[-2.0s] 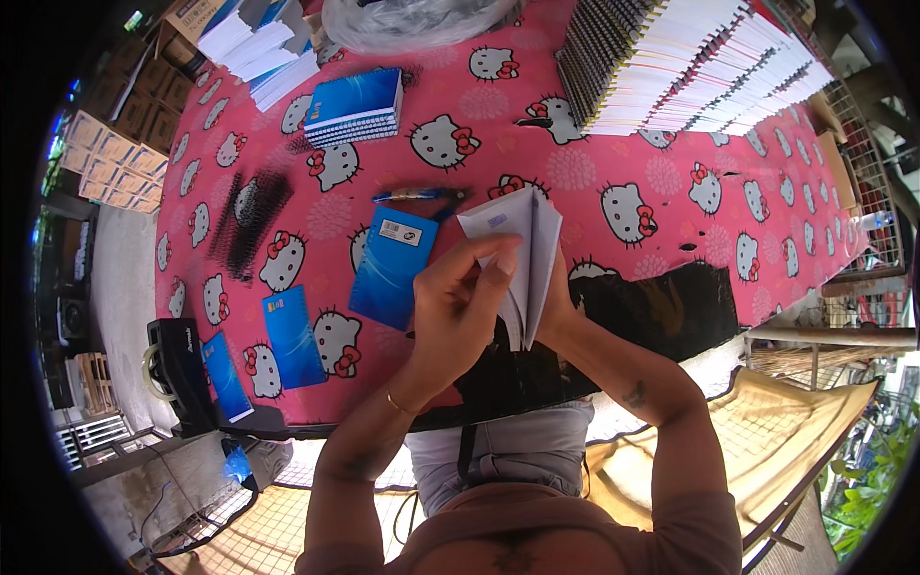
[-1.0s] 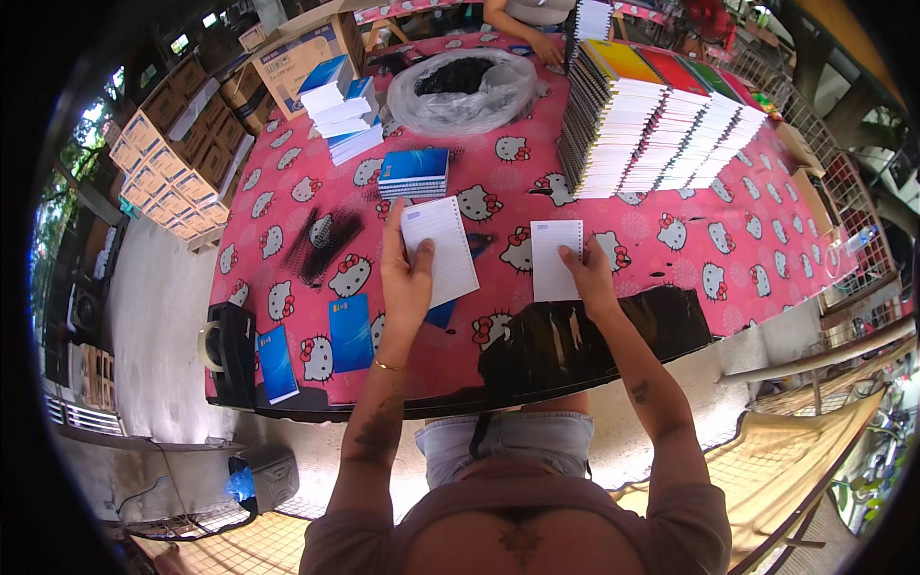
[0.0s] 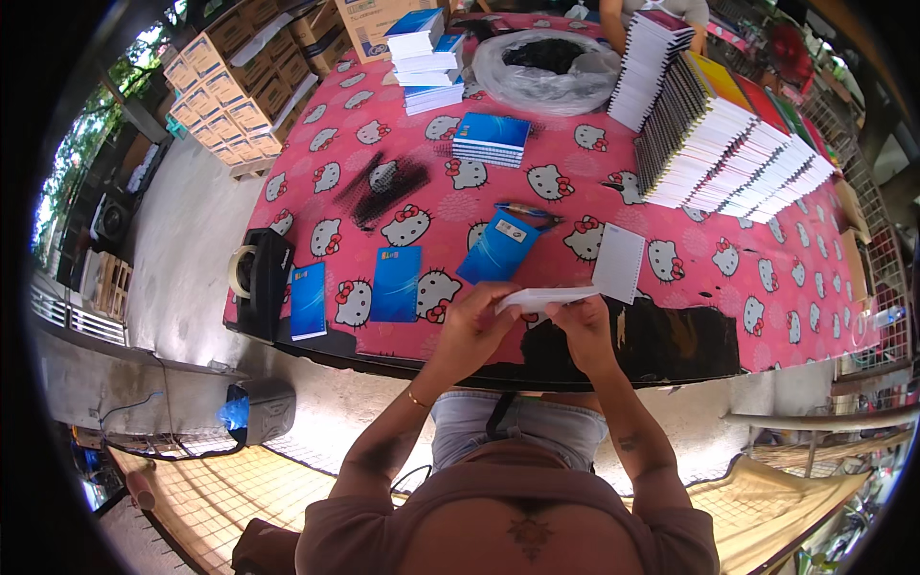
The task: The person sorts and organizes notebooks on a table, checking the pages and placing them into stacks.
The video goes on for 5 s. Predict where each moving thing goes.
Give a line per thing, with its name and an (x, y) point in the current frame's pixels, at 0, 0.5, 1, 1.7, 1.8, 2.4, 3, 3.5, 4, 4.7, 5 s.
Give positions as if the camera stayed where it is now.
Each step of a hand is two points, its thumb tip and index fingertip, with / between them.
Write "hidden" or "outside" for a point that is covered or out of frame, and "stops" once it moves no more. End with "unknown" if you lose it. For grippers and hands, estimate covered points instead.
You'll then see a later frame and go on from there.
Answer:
white punched page stack: (548, 299) (562, 304) (581, 314) (540, 309) (538, 315) (553, 317) (577, 298) (585, 301) (563, 301) (548, 296) (545, 298)
blue back cover with barcode: (497, 252) (497, 252) (497, 252) (497, 252) (497, 252) (497, 252) (496, 252) (539, 271) (559, 303) (537, 299) (534, 301)
left hand: (518, 314)/(514, 291) (533, 327)/(530, 312) (572, 352)/(566, 325) (508, 318)/(508, 292) (509, 324)/(506, 300) (497, 292)/(492, 269) (485, 249)/(474, 222) (540, 314)/(562, 300) (528, 300)/(538, 285) (479, 272)/(469, 241) (410, 302)/(392, 274)
right hand: (553, 308)/(557, 286) (567, 308)/(566, 285) (601, 297)/(573, 279) (558, 317)/(566, 296) (555, 316)/(561, 300) (576, 318)/(579, 304) (597, 309)/(603, 295) (603, 310)/(598, 297) (594, 310)/(609, 271) (561, 310)/(566, 298) (559, 313)/(557, 297)

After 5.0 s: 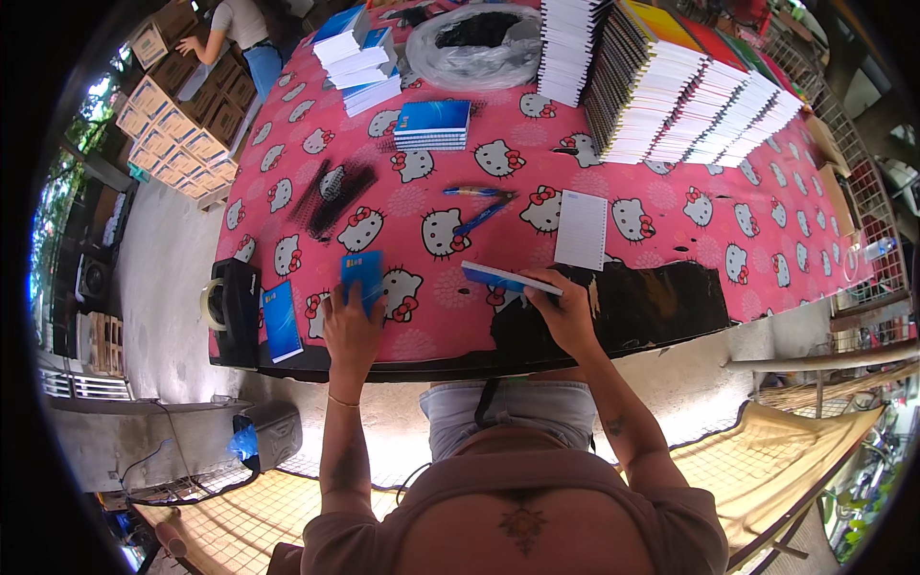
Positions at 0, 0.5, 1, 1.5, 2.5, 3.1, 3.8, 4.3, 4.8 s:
white punched page stack: (510, 277) (509, 292) (513, 304) (501, 300) (500, 303) (502, 300) (516, 296) (522, 305) (516, 305)
blue back cover with barcode: (497, 283) (499, 298) (501, 313) (502, 306) hidden (508, 312) (519, 292) (509, 273) (505, 271)
blue front cover: (361, 280) (378, 281) (413, 285) (500, 293) hidden hidden hidden hidden hidden
left hand: (378, 303)/(356, 279) (396, 317)/(377, 280) (387, 304)/(391, 284) (479, 310)/(473, 281) (478, 309)/(477, 292) (484, 308)/(475, 296) (517, 328)/(518, 310) (482, 291)/(482, 290) (475, 284)/(475, 289)
right hand: (528, 291)/(523, 275) (532, 304)/(525, 286) (531, 313)/(534, 302) (522, 306)/(531, 277) (519, 310)/(519, 299) (525, 312)/(526, 290) (548, 297)/(547, 274) (556, 313)/(564, 286) (543, 323)/(551, 294)

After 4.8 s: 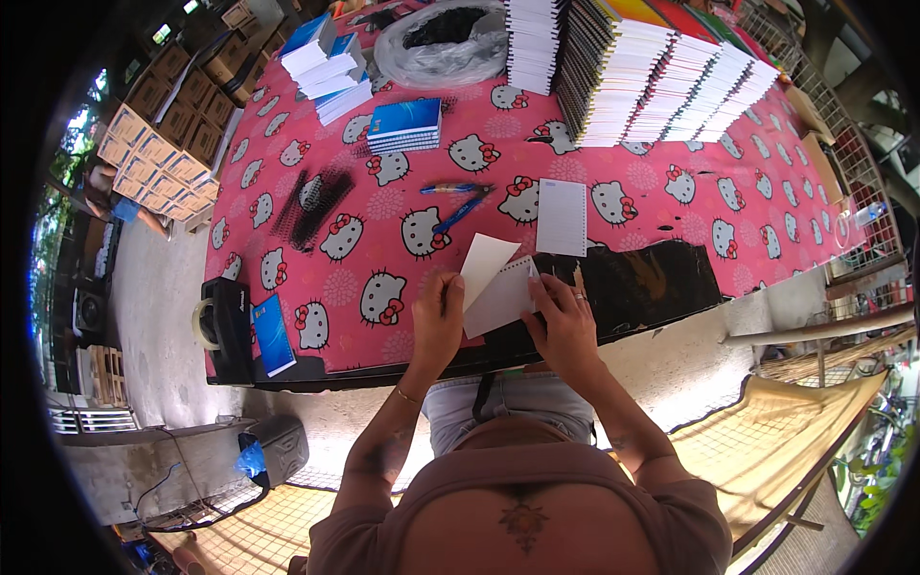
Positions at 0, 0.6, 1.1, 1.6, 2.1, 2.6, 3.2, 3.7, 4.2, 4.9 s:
white punched page stack: (502, 299) (498, 298) (498, 299) (492, 302) (488, 303) (477, 295) (520, 308) (521, 290) (501, 277) (499, 282)
blue back cover with barcode: (486, 266) (485, 265) (480, 265) (436, 261) (402, 255) (379, 251) (504, 286) (521, 302) (500, 284) (486, 289)
few white punched sheets: hidden hidden hidden (523, 281) (518, 283) (501, 326) (565, 221) stops
left hand: (458, 281)/(459, 286) (458, 280)/(460, 285) (452, 281)/(455, 284) (405, 278)/(415, 281) (371, 274)/(384, 278) (359, 277)/(368, 278) (494, 306)/(480, 272) (505, 325)/(506, 283) (482, 290)/(484, 257) (346, 206)/(341, 202)
right hand: (530, 314)/(536, 284) (529, 311)/(529, 282) (530, 296)/(534, 257) (524, 304)/(527, 272) (524, 294)/(532, 286) (533, 300)/(522, 285) (565, 250)/(581, 212) (539, 306)/(538, 259) (520, 292)/(521, 269) (516, 293)/(510, 275)

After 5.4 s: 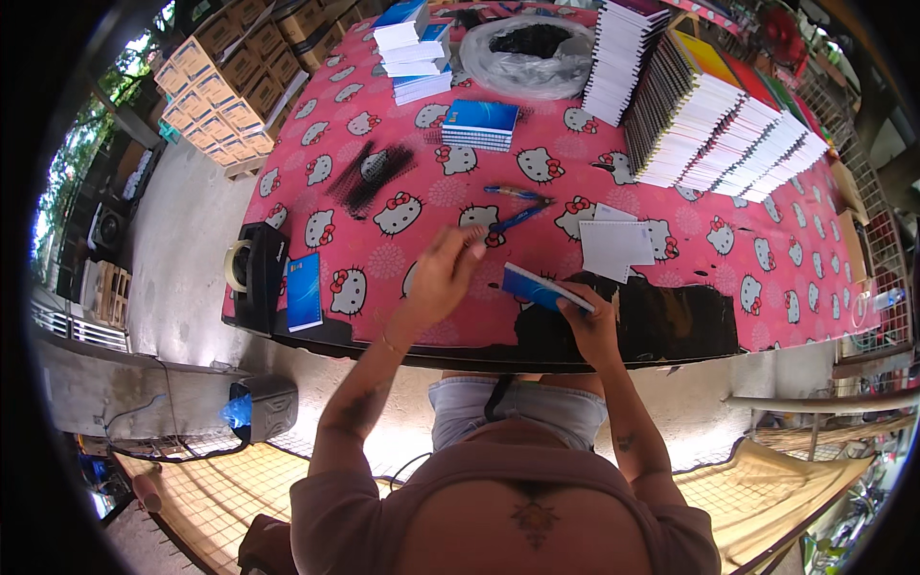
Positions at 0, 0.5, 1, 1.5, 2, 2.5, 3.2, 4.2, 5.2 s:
white punched page stack: (548, 287) (544, 292) (546, 290) (539, 293) (549, 300) (563, 305) (554, 318) (551, 300) (577, 321)
blue back cover with barcode: (533, 292) (529, 295) (531, 294) (523, 297) (540, 306) (562, 308) (546, 324) hidden hidden
black spiral coil: (471, 241) (459, 257) (486, 276) (481, 281) (512, 280) (534, 276) hidden (549, 286) (577, 313)
left hand: (479, 249)/(478, 232) (483, 270)/(482, 252) (482, 283)/(485, 267) (487, 282)/(486, 264) (518, 297)/(516, 264) (547, 328)/(537, 266) (559, 327)/(548, 254) (573, 349)/(573, 286) (572, 320)/(574, 302)
right hand: (560, 302)/(556, 286) (556, 303)/(554, 288) (557, 301)/(554, 287) (555, 303)/(552, 288) (564, 308)/(564, 292) (575, 307)/(574, 291) (560, 318)/(557, 299) (560, 308)/(562, 284) (593, 321)/(592, 313)

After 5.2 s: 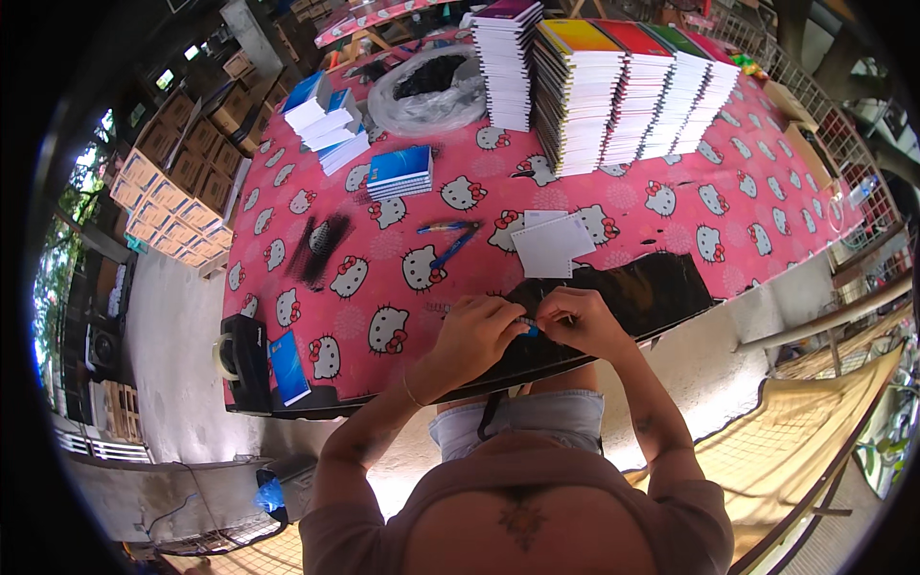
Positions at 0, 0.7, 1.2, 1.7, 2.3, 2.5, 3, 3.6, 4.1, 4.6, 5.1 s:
white punched page stack: (528, 328) (485, 230) (428, 184) (400, 196) hidden hidden hidden hidden hidden hidden hidden
thin bundle of white punched pages: (546, 266) (546, 266) (546, 266) (546, 266) (546, 266) (546, 266) (546, 266) (546, 266) (530, 254) (539, 236) (516, 282)
blue front cover: hidden (485, 230) (428, 184) (400, 196) hidden hidden hidden hidden hidden hidden hidden
few white punched sheets: (553, 241) (553, 241) (553, 241) (553, 241) (553, 241) (553, 241) (553, 241) (561, 235) (483, 209) (530, 234) (518, 281)
black spiral coil: (528, 321) (515, 225) hidden hidden hidden hidden hidden hidden hidden hidden hidden
stack of blue spiral notebooks: (400, 171) (400, 171) (398, 203) (397, 213) (414, 241) (564, 305) (638, 324) (648, 276) stops
left hand: (524, 328)/(520, 311) (413, 154)/(412, 141) (414, 172)/(406, 183) (397, 191)/(395, 199) (395, 249)/(403, 220) (533, 325)/(551, 273) (605, 331)/(622, 284) (548, 234)/(539, 215) (477, 222)/(474, 207) (538, 275)/(535, 257) (314, 360)/(274, 365)
right hand: (546, 323)/(543, 316) (491, 230)/(494, 213) (437, 177)/(446, 170) (404, 190)/(432, 184) (416, 233)/(446, 196) (559, 328)/(606, 269) (629, 322)/(670, 298) (644, 251)/(681, 235) (546, 246)/(546, 211) (539, 233)/(537, 226) (534, 267)/(532, 248)

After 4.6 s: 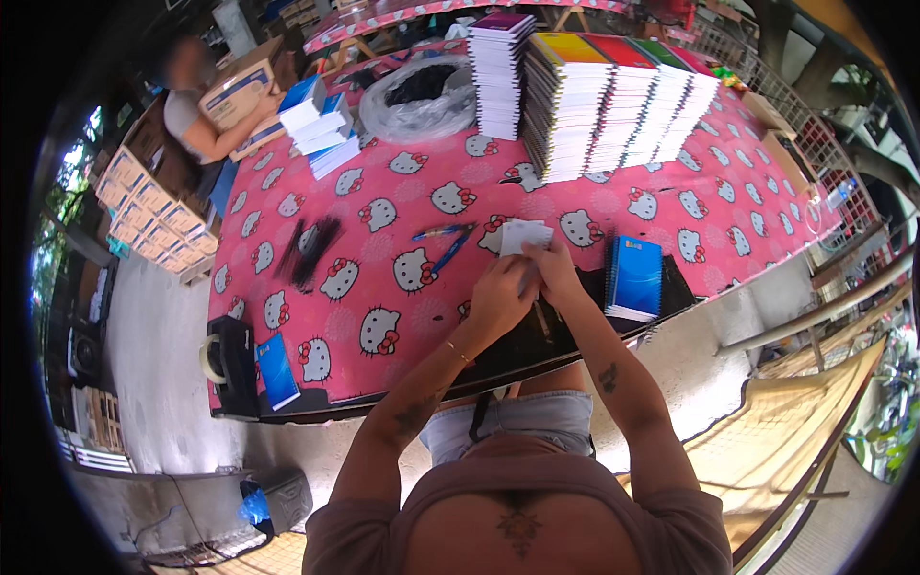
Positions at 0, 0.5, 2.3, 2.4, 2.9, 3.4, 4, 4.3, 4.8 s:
thin bundle of white punched pages: (529, 240) (505, 285) (438, 329) (434, 329) hidden hidden hidden hidden hidden
few white punched sheets: (520, 239) (509, 284) (425, 330) (423, 331) (403, 337) hidden hidden hidden hidden
unbound blue notebook: (276, 371) (279, 360) (395, 317) (393, 324) (398, 338) (423, 333) (452, 332) (451, 337) (470, 338)
blue front cover: hidden hidden (387, 307) (336, 294) (339, 330) stops
left hand: (527, 278)/(524, 261) (302, 363)/(261, 367) (380, 313)/(365, 301) (340, 301)/(322, 288) (441, 382)/(403, 338) (408, 359)/(408, 344) (427, 353)/(426, 330) (417, 347)/(395, 319) (447, 364)/(432, 323)
right hand: (528, 238)/(525, 232) (524, 271)/(521, 253) (454, 360)/(455, 311) (454, 349)/(452, 307) (412, 327)/(402, 295) (449, 340)/(441, 305) (462, 341)/(463, 313) (467, 337)/(463, 326) (466, 346)/(461, 324)

